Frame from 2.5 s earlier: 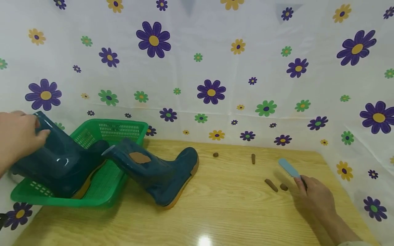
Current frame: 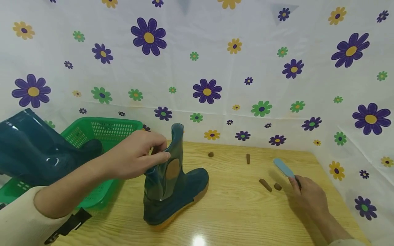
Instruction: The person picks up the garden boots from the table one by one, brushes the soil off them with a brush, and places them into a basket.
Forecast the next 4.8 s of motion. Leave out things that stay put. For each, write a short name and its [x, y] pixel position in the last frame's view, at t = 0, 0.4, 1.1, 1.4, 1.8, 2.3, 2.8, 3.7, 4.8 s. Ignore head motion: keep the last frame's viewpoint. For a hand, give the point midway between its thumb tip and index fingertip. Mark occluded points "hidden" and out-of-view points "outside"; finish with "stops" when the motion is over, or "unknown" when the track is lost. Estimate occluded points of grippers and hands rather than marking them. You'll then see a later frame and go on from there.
teal rubber boot with mud patches: [171, 186] [192, 198] [200, 200] [193, 197] [190, 198] [188, 199] stops
light blue brush: [286, 170] [287, 170] [286, 170] [286, 170] [286, 170] [285, 170] [286, 170] [270, 170] [258, 185]
long strip of mud: [201, 195] [223, 216] [238, 220] [238, 219] [232, 204] stops
rounded patch of mud: [173, 169] [194, 185] [194, 183] [184, 174] [168, 176] stops
left hand: [159, 155] [179, 167] [175, 166] [164, 158] [151, 152] [173, 165] [205, 190] [208, 193] [208, 194]
right hand: [280, 175] [280, 175] [280, 175] [280, 175] [279, 175] [279, 175] [280, 175] [263, 174] [255, 186]

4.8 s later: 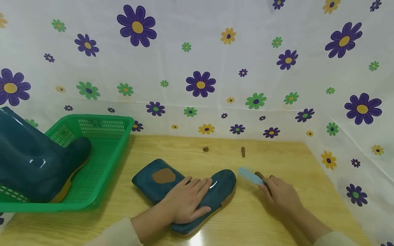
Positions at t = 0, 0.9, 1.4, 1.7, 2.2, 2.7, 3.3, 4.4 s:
light blue brush: [254, 178] [255, 183] [255, 184] [250, 187] [253, 185] [252, 187] [253, 186] [250, 192]
right hand: [251, 179] [250, 184] [250, 186] [247, 188] [249, 186] [249, 188] stops

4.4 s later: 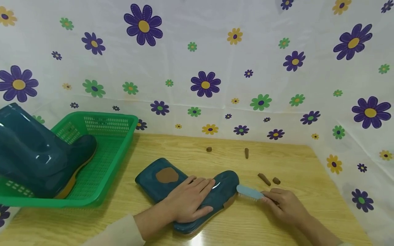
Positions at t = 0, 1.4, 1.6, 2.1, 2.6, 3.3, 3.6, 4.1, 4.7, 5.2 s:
light blue brush: [253, 193] [255, 191] [253, 194] [254, 195] [253, 196] [248, 202] [246, 207] [239, 215] [277, 190] [266, 190]
long strip of mud: [230, 201] [231, 200] [231, 201] [232, 201] [233, 202] [233, 209] [231, 218] [233, 225] [247, 194] [247, 194]
right hand: [251, 191] [253, 192] [250, 194] [251, 195] [250, 196] [245, 200] [245, 203] [238, 211] [273, 191] [264, 193]

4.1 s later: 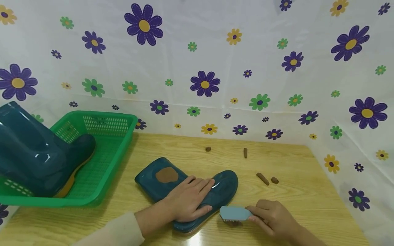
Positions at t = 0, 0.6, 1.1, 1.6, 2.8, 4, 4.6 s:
light blue brush: [238, 214] [276, 189] [265, 189] [257, 192] [230, 181] [215, 167] [192, 170]
long strip of mud: [233, 223] [254, 194] stops
rounded patch of mud: [166, 175] [166, 175] [166, 175] [166, 174] [174, 166] [177, 167] [173, 164]
left hand: [207, 189] [207, 189] [186, 167] [152, 155] [156, 148] [160, 148] [160, 149]
right hand: [237, 210] [272, 190] [263, 192] [255, 191] [230, 181] [212, 165] [195, 167]

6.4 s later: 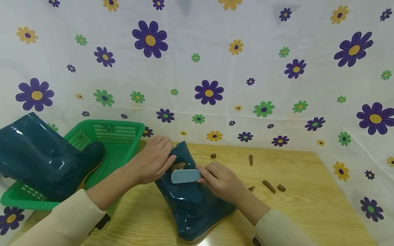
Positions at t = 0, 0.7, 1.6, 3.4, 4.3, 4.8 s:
teal rubber boot with mud patches: [189, 197] [188, 196] [189, 197] [190, 195] [188, 190] [179, 183]
light blue brush: [189, 176] [183, 174] [204, 175] outside outside [248, 222]
rounded patch of mud: [179, 168] [177, 167] [179, 171] hidden hidden [210, 224]
left hand: [168, 153] [169, 153] [167, 152] [167, 153] [166, 149] [160, 144]
right hand: [192, 170] [186, 169] [202, 170] [201, 242] [216, 241] [244, 220]

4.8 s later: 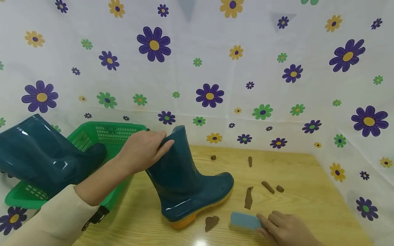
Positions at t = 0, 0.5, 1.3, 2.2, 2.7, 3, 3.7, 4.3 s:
teal rubber boot with mud patches: [182, 182] [171, 175] [174, 177] [196, 205] [197, 208] [197, 208] [196, 207] [192, 208]
light blue brush: [249, 221] [254, 205] [261, 181] [264, 177] [260, 178] [258, 179] [239, 182] [230, 182]
rounded patch of mud: [211, 223] [225, 206] [243, 183] stops
left hand: [163, 145] [160, 143] [167, 148] [187, 173] [183, 172] [182, 167] [182, 181] [182, 178]

